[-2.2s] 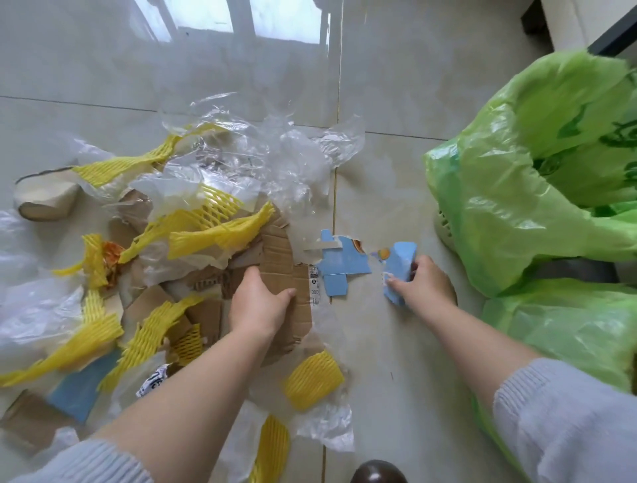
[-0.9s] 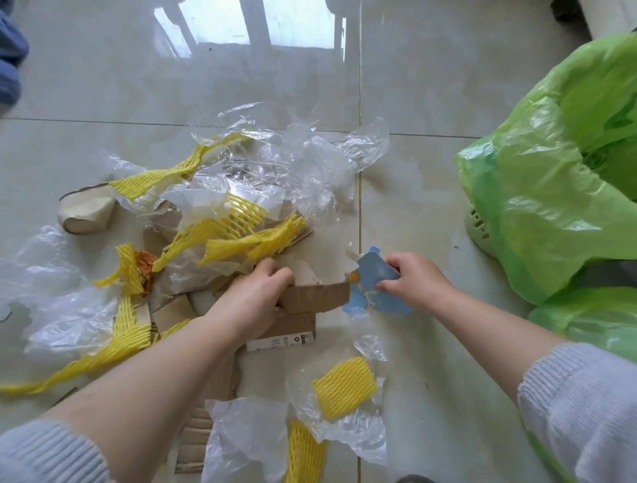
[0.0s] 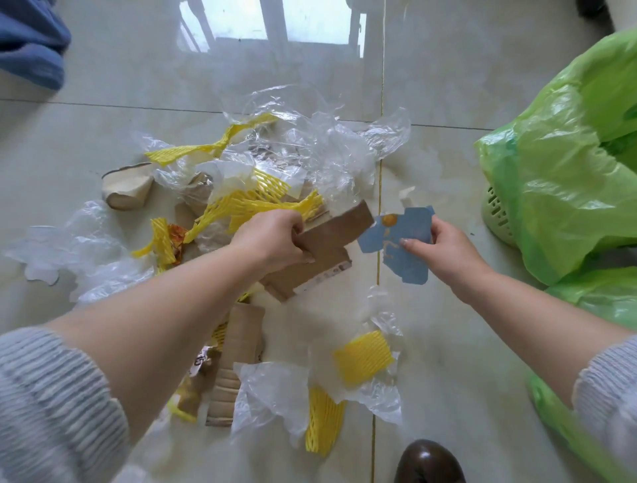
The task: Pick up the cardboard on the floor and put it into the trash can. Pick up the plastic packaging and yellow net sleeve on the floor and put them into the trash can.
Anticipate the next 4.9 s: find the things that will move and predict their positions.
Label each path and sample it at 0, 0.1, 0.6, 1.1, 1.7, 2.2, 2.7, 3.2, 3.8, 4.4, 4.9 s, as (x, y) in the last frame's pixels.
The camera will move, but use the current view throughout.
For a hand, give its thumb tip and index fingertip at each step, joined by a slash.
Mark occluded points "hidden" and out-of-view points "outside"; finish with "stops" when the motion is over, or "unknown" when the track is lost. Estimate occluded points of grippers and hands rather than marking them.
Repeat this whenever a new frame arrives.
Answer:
brown cardboard piece with white label: (314, 254) (292, 244) (22, 343) (27, 389) (9, 407) outside hidden hidden outside outside hidden
light blue cardboard scraps: (401, 239) (397, 230) (263, 313) (270, 304) (270, 296) (293, 267) hidden hidden outside outside outside
corrugated brown cardboard strip: (235, 364) (235, 364) (235, 364) (239, 375) (214, 375) (173, 349) hidden hidden outside hidden hidden
left hand: (315, 256)/(301, 238) (303, 239)/(294, 233) (15, 339)/(16, 321) (2, 391)/(13, 376) outside outside unknown
right hand: (402, 241)/(400, 225) (395, 230)/(393, 215) (252, 318)/(254, 313) (250, 307)/(264, 293) (249, 302)/(246, 292) (268, 273)/(271, 259) unknown

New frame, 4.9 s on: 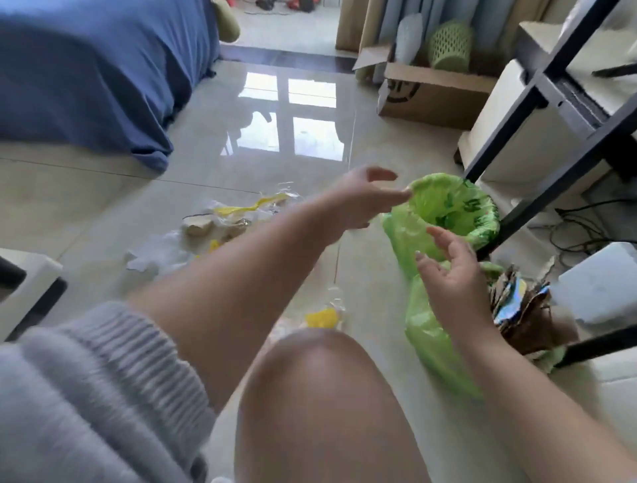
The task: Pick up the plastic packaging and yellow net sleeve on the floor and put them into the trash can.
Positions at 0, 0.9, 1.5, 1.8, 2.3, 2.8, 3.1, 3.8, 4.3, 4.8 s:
short yellow net sleeve with clear plastic: (322, 319) (310, 309) (321, 302) (314, 305) (327, 273) (442, 167) (474, 191) (448, 212) hidden hidden
white plastic wrap with yellow net piece: (277, 336) (284, 349) (301, 367) (304, 369) (286, 304) (373, 186) (448, 182) hidden hidden hidden
left hand: (415, 192)/(399, 178) (263, 347)/(280, 338) (293, 371)/(306, 346) (289, 383)/(294, 373) (279, 303)/(280, 295) (370, 182)/(369, 177) (443, 187)/(438, 176) (454, 219)/(448, 196) (301, 222)/(301, 224) (266, 230)/(274, 213)
right hand: (417, 250)/(422, 222) (332, 324)/(309, 307) (324, 304)/(322, 304) (317, 306)/(315, 309) (321, 284)/(327, 285) (435, 171)/(439, 176) (468, 188)/(474, 196) (450, 220)/(456, 188) (349, 206)/(346, 183) (316, 223)/(302, 208)

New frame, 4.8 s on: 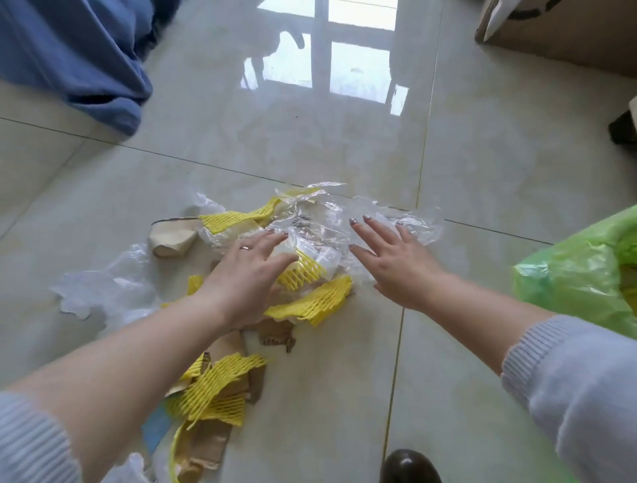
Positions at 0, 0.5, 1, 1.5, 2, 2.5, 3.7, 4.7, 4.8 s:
large clear plastic film: (311, 221) (337, 212) (404, 226) outside outside outside hidden hidden hidden
crumpled clear plastic wrapper: (388, 227) (402, 230) (433, 245) (451, 243) (468, 240) (468, 240) (400, 229) (402, 245) (412, 244)
folded yellow net sleeve: (314, 302) (314, 302) (314, 302) (314, 302) (314, 302) (314, 302) (336, 287) (323, 270) (324, 257)
yellow net sleeve with tape: (299, 271) (299, 271) (299, 271) (299, 271) (299, 271) (299, 271) (299, 271) (331, 231) (337, 238)
left hand: (281, 284)/(298, 248) (340, 245)/(345, 215) (401, 266)/(421, 152) outside outside outside (328, 301)/(369, 275) (316, 265)/(321, 257) (315, 258)/(311, 248)
right hand: (374, 270)/(349, 235) (393, 259)/(377, 239) (442, 233)/(440, 218) outside outside outside (418, 248)/(371, 229) (405, 251)/(407, 256) (415, 244)/(416, 252)

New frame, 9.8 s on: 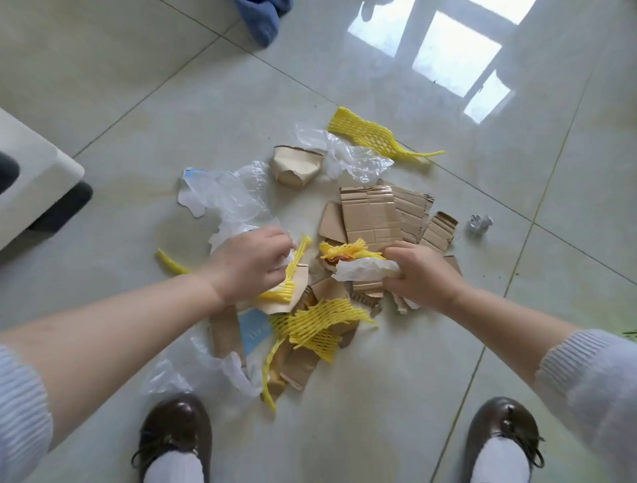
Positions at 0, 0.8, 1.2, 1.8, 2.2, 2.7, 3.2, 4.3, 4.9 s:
yellow net scrap with orange wrapper: (343, 254) (291, 282) (287, 289) (287, 275) (446, 266) outside outside hidden hidden
small translucent plastic wrap: (363, 270) (269, 291) hidden hidden hidden hidden hidden hidden hidden
thin translucent plastic bag: (234, 194) (237, 183) (243, 199) (227, 185) (368, 164) outside outside hidden hidden
crumpled white plastic bag: (246, 253) (246, 253) (244, 272) (271, 238) (487, 205) outside outside outside hidden
left hand: (285, 266)/(286, 263) (226, 219)/(252, 175) (226, 208)/(222, 198) (204, 185)/(217, 169) (386, 204)/(352, 175) outside outside outside (239, 312)/(252, 258)
right hand: (386, 281)/(385, 270) (273, 256)/(252, 267) (268, 256)/(246, 250) (305, 233)/(277, 216) (484, 248)/(481, 215) outside outside outside (381, 379)/(349, 294)

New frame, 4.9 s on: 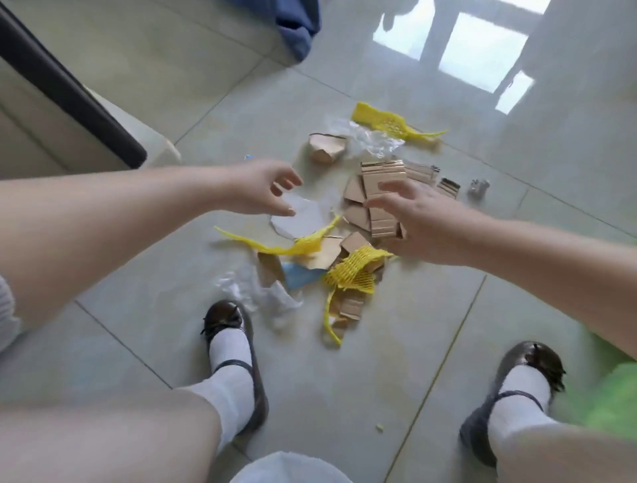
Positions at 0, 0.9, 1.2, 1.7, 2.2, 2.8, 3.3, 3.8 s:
clear plastic scrap: (257, 294) (283, 296) (281, 280) (276, 242) (280, 227) (245, 287) (248, 279) (236, 251)
wide yellow net sleeve: (353, 269) (339, 289) (354, 275) (333, 325) (328, 297) (342, 259) (319, 245) (321, 236)
long yellow net strip: (279, 248) (279, 248) (279, 248) (290, 242) (275, 235) (255, 285) (262, 276) (252, 253)
small yellow net scrap: (320, 232) (320, 232) (320, 232) (320, 232) (320, 232) (320, 232) (306, 231) (312, 225)
left hand: (295, 212)/(301, 186) (271, 300)/(273, 292) (270, 280)/(272, 274) (286, 244)/(274, 240) (289, 230)/(279, 225) (241, 292)/(253, 278) (241, 276)/(256, 267) (237, 250)/(245, 250)
right hand: (380, 244)/(360, 197) (362, 282)/(356, 277) (362, 283)/(360, 265) (341, 304)/(318, 303) (337, 308)/(333, 289) (345, 266)/(341, 253) (328, 239)/(318, 233) (336, 236)/(326, 225)

